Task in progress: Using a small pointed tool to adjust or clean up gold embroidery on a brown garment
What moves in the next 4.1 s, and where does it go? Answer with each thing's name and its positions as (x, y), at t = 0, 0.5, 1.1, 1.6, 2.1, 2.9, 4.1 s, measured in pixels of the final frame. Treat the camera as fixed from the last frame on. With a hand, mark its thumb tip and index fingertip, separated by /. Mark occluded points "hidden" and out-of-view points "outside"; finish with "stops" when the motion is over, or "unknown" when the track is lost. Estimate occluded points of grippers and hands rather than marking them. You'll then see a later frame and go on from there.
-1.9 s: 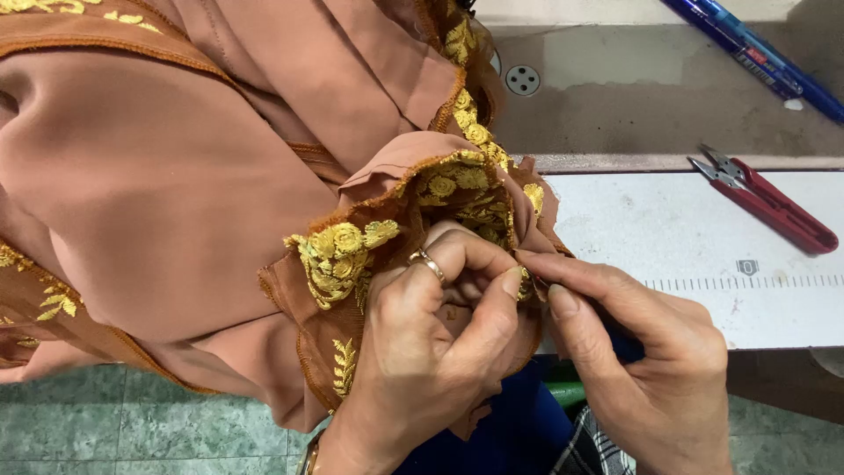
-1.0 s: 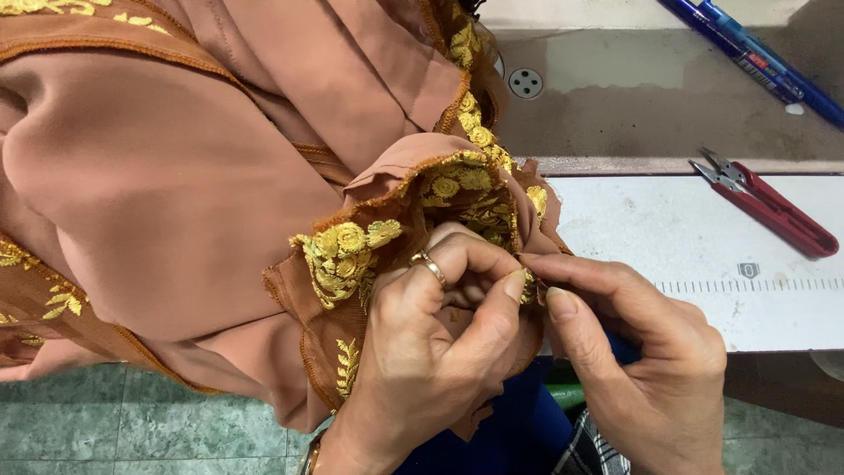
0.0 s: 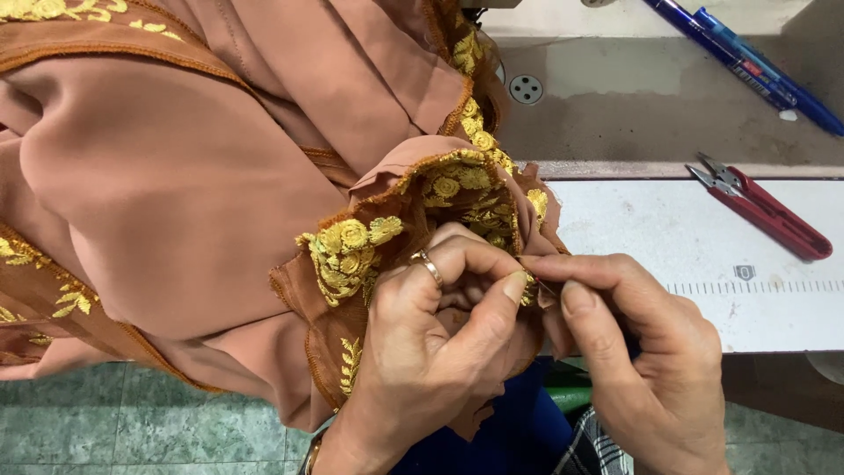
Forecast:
blue-handled seam ripper: (607, 326) (601, 336) (636, 309) (617, 286) (613, 306) (677, 261) (717, 268)
left hand: (521, 282)/(520, 292) (516, 284)/(514, 296) (513, 284)/(517, 290) (520, 284)/(516, 296) (526, 289)/(532, 291) (529, 290)/(529, 295) (580, 288)/(594, 279)
right hand: (571, 288)/(533, 269) (537, 288)/(531, 282) (549, 297)/(560, 243) (556, 269)/(562, 264) (529, 285)/(538, 275) (634, 253)/(620, 277) (674, 272)/(648, 302)

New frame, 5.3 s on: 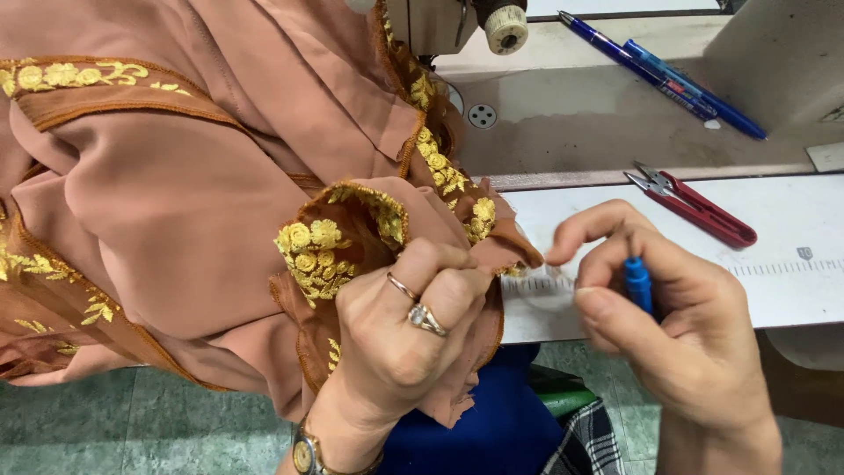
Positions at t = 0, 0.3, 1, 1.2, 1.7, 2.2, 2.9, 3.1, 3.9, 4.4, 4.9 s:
blue-handled seam ripper: (637, 281) (589, 256) (586, 250) (577, 250) (573, 250) (534, 277) (530, 302) (530, 302) (524, 303) stops
left hand: (470, 263)/(482, 279) (472, 264)/(475, 280) (479, 264)/(490, 263) (491, 266)/(493, 271) (460, 266)/(475, 262) (450, 260)/(455, 279) (464, 255)/(444, 287) (463, 254)/(442, 290) (459, 259)/(451, 271) (464, 261)/(449, 275) (466, 260)/(451, 271)
right hand: (583, 292)/(588, 307) (562, 260)/(566, 279) (551, 255)/(560, 275) (544, 255)/(554, 274) (537, 253)/(554, 278) (542, 269)/(493, 291) (512, 296)/(483, 281) (512, 294)/(487, 279) (507, 294)/(481, 279) stops

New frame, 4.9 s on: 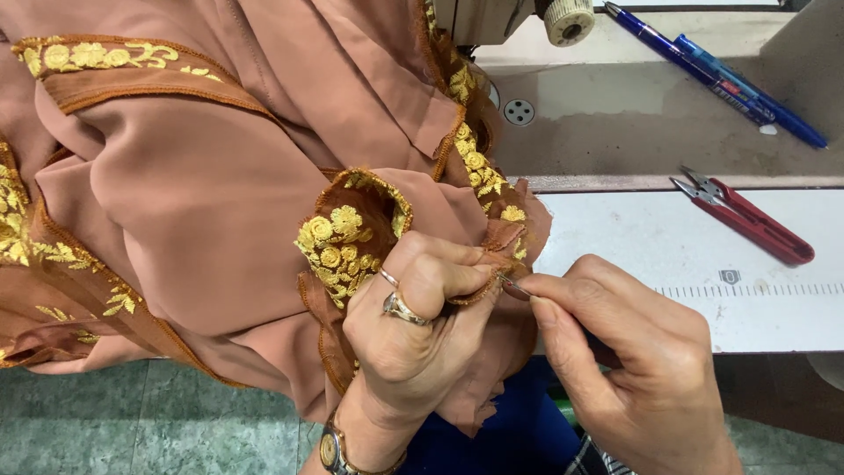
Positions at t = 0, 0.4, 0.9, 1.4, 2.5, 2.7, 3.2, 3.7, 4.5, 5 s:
blue-handled seam ripper: (559, 314) (562, 320) (560, 318) (556, 315) (556, 315) (556, 316) (558, 318) (554, 316) (565, 311) (594, 291)
right hand: (542, 303)/(514, 286) (541, 304)/(517, 287) (542, 300)/(516, 287) (535, 301)/(518, 289) (534, 299)/(518, 289) (537, 302)/(518, 290) (538, 304)/(516, 289) (532, 299)/(516, 289) (530, 304)/(532, 276) (529, 298)/(540, 301)

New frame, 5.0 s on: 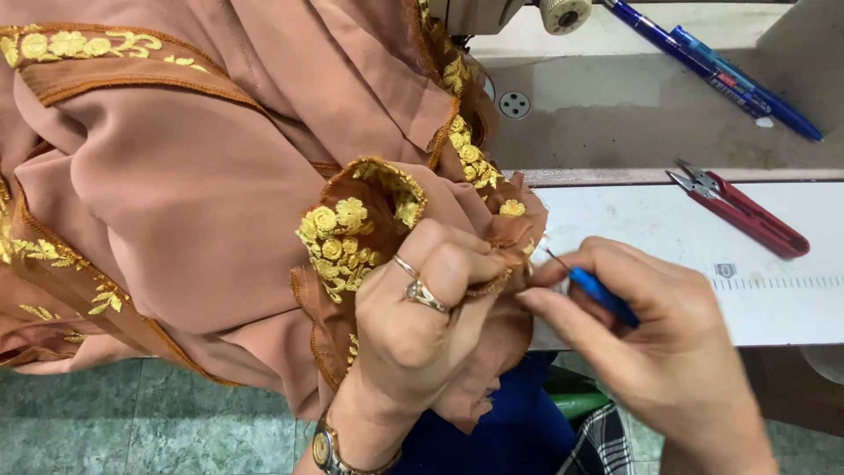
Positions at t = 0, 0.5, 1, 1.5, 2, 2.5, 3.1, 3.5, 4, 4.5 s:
blue-handled seam ripper: (593, 288) (648, 269) (805, 210) (624, 244) (736, 223) (649, 233) (686, 252) (656, 229) (612, 235) (679, 215)
left hand: (507, 260)/(495, 268) (504, 255)/(506, 259) (491, 254)/(501, 265) (509, 263)/(513, 267) (534, 252)/(532, 250) (551, 253)/(546, 260) (535, 233)/(538, 245) (539, 234)/(537, 239) (522, 243)/(534, 240) (537, 239)/(534, 238)
right hand: (528, 295)/(538, 298) (601, 265)/(609, 274) (748, 192)/(767, 219) (556, 238)/(559, 254) (679, 203)/(658, 230) (570, 228)/(566, 232) (577, 233)/(578, 208) (575, 212)/(577, 224) (536, 225)/(537, 207) (613, 184)/(612, 210)

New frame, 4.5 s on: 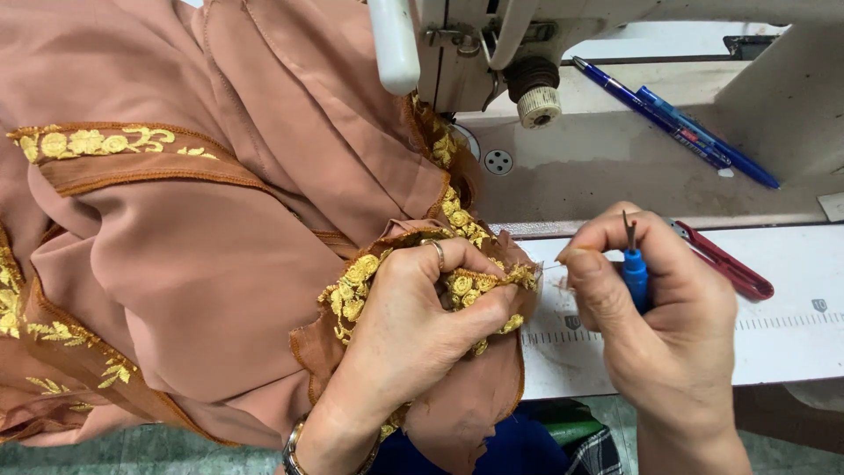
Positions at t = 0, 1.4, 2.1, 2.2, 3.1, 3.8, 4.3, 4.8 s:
blue-handled seam ripper: (634, 273) (645, 276) (632, 284) (631, 279) (619, 318) (618, 331) (609, 288) (644, 267)
left hand: (515, 292)/(512, 290) (518, 316)/(527, 297) (510, 290)/(509, 287) (509, 291)/(510, 282) (487, 269)/(480, 269) (473, 258)/(470, 270) (479, 256)/(472, 263) (502, 302)/(491, 305)
right hand: (577, 246)/(579, 266) (603, 265)/(583, 282) (591, 273)/(564, 289) (588, 267)/(582, 295) (522, 325)/(535, 281) (549, 324)/(549, 325) (559, 282)/(553, 290) (594, 263)/(595, 276)

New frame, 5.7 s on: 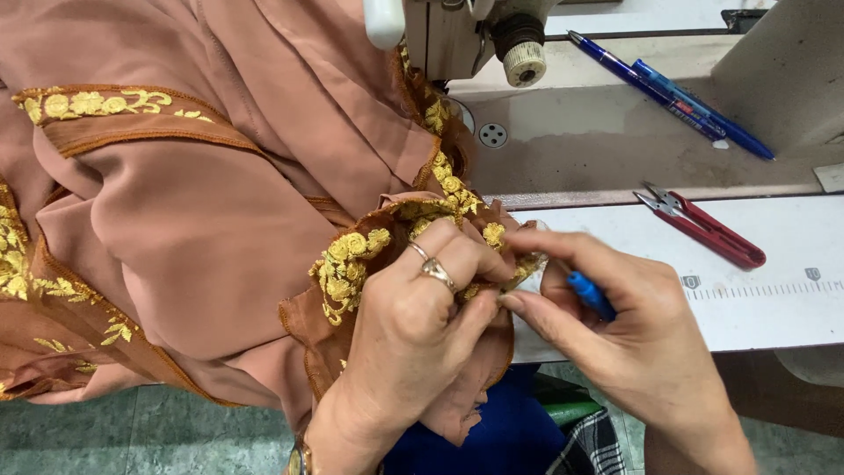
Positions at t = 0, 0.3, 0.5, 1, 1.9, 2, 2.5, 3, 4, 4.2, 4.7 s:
blue-handled seam ripper: (587, 292) (607, 287) (630, 277) (584, 273) (608, 294) (600, 298) (608, 259) (609, 258) (599, 271) (583, 278) (650, 272)
left hand: (486, 279)/(501, 280) (477, 270)/(494, 267) (475, 271)/(499, 259) (481, 271)/(489, 287) (486, 278)/(486, 263) (491, 281)/(484, 266) (494, 283)/(474, 288) (506, 291)/(504, 288) (493, 283)/(501, 274) (493, 278)/(491, 267) (491, 274)/(481, 268)
right hand: (512, 300)/(508, 242) (535, 284)/(541, 282) (563, 269)/(575, 279) (515, 270)/(515, 272) (545, 303)/(554, 305) (542, 311)/(555, 317) (563, 264)/(568, 273) (572, 258)/(578, 275) (560, 275)/(566, 291) (543, 283)/(551, 305) (593, 272)/(607, 273)

